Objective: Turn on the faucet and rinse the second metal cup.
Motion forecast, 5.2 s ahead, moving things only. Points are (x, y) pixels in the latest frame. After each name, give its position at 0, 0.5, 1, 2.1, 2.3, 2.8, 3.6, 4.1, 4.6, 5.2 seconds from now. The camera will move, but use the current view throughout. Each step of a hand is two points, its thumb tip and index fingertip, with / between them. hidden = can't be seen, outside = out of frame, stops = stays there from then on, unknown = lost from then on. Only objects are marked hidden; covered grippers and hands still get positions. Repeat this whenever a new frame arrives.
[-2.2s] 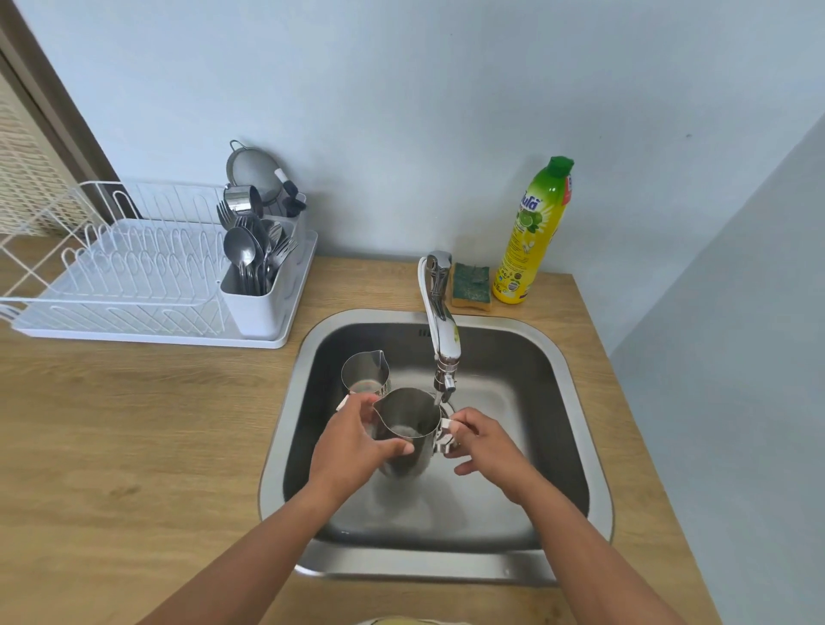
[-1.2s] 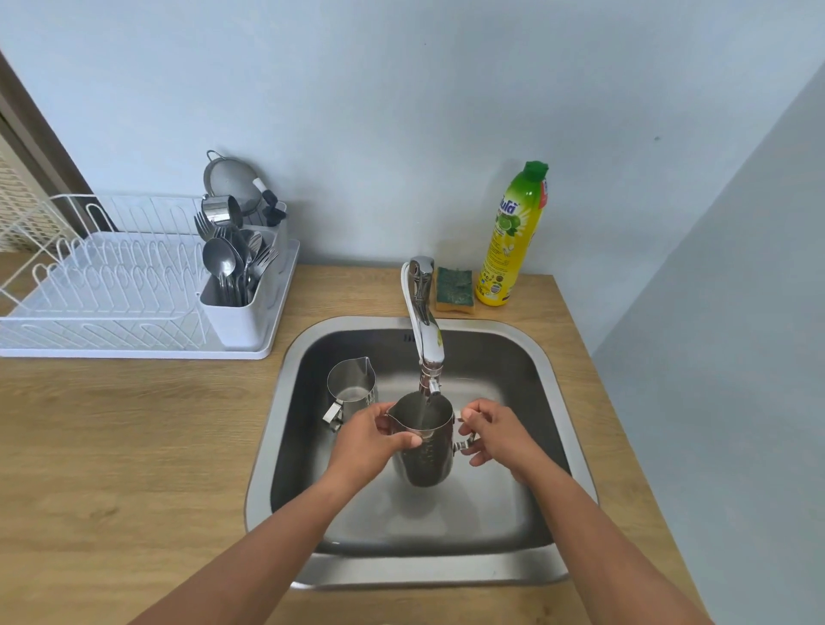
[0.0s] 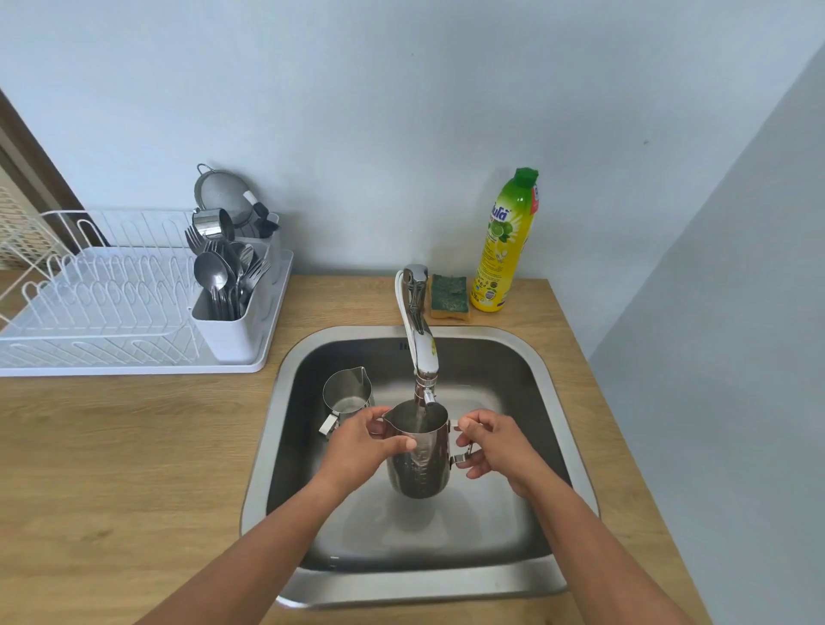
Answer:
large steel pitcher cup: (419, 447) (417, 448) (410, 463) (439, 471) (447, 456) (432, 405) (387, 427) (430, 468) (434, 417) (394, 434)
left hand: (416, 444)/(398, 413) (411, 439)/(403, 412) (403, 421)/(402, 439) (425, 471)/(413, 448) (431, 475)/(419, 433) (428, 437)/(411, 383) (391, 449)/(368, 392) (422, 486)/(402, 444) (426, 451)/(416, 396) (400, 447)/(379, 395)
right hand: (460, 422)/(455, 430) (461, 424)/(454, 432) (456, 428)/(455, 449) (457, 422)/(456, 444) (464, 425)/(463, 442) (467, 408)/(462, 417) (433, 427)/(424, 434) (466, 440)/(460, 454) (476, 430)/(469, 431) (442, 434)/(430, 438)

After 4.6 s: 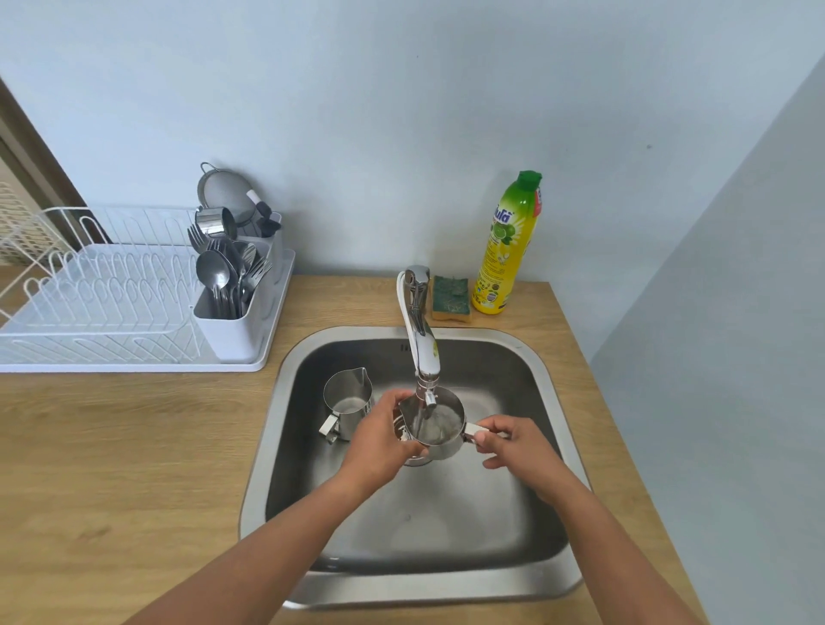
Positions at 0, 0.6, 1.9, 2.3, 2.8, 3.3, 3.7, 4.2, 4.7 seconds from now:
large steel pitcher cup: (433, 423) (393, 440) (401, 436) (407, 445) (412, 449) (413, 457) (421, 451) (413, 461) (411, 462)
left hand: (425, 457)/(415, 401) (399, 453)/(378, 400) (402, 446)/(393, 394) (405, 462)/(391, 415) (409, 461)/(395, 417) (415, 457)/(399, 418) (415, 450)/(401, 417) (407, 423)/(397, 433) (393, 348)/(391, 329)
right hand: (475, 435)/(469, 436) (442, 440)/(430, 444) (452, 437)/(443, 445) (454, 439)/(447, 447) (460, 438)/(454, 446) (464, 440)/(457, 449) (451, 431)/(454, 437) (451, 433)/(446, 451) (457, 437)/(452, 458)

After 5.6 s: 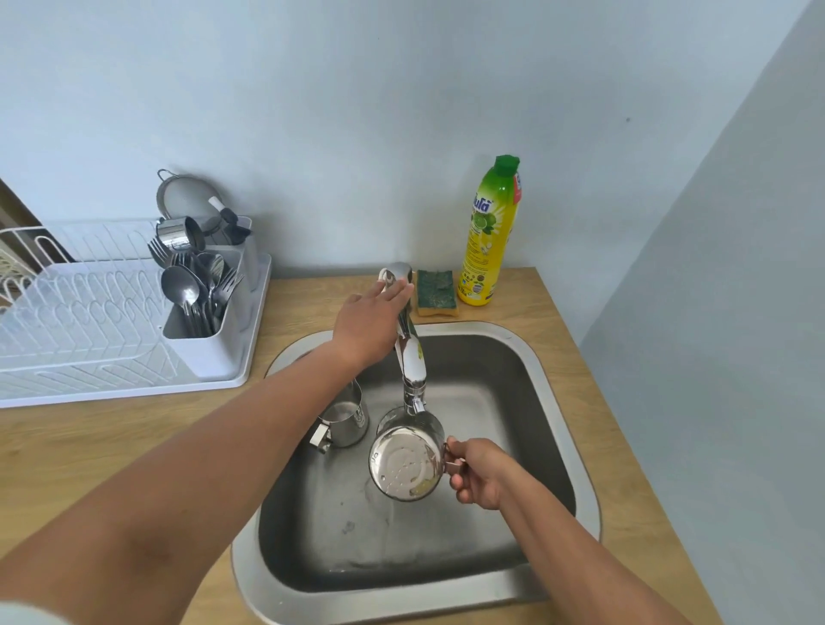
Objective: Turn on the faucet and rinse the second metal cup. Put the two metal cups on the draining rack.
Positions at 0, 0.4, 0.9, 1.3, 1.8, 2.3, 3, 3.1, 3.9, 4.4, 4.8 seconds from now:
large steel pitcher cup: (407, 457) (411, 461) (429, 442) (461, 452) (471, 426) (461, 434) (499, 487) (499, 496) outside (63, 248) (78, 268)
small steel pitcher cup: (342, 416) (342, 416) (338, 424) (367, 485) (378, 473) (382, 497) outside outside hidden outside outside
left hand: (390, 322)/(409, 278) (350, 371)/(325, 330) (340, 438)/(341, 455) (353, 433)/(368, 450) (359, 474)/(370, 463) (349, 508)/(352, 497) (323, 483)/(341, 488) (298, 490)/(319, 495) outside outside outside
right hand: (455, 446)/(451, 461) (460, 439)/(455, 460) (473, 424)/(467, 438) (479, 415)/(470, 432) (455, 457)/(458, 461) (467, 488)/(448, 477) (542, 481)/(544, 507) (556, 490)/(560, 526) (5, 348)/(1, 371) (81, 307)/(67, 303) (82, 330)/(78, 330)

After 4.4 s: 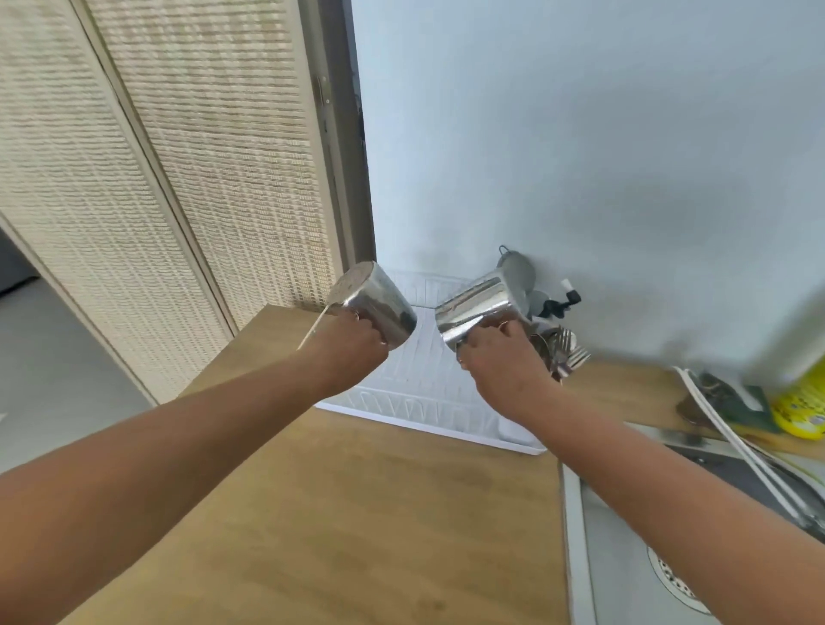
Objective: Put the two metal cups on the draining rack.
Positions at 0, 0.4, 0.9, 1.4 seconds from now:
large steel pitcher cup: (480, 309) (459, 322) (448, 335) (442, 338)
small steel pitcher cup: (373, 304) (377, 311) (389, 325) (388, 329)
left hand: (349, 347)/(360, 356) (352, 353)/(350, 366) (363, 364)/(369, 374) (373, 366)/(392, 364)
right hand: (483, 361)/(463, 352) (455, 375)/(443, 372) (435, 383)/(430, 380) (424, 370)/(408, 364)

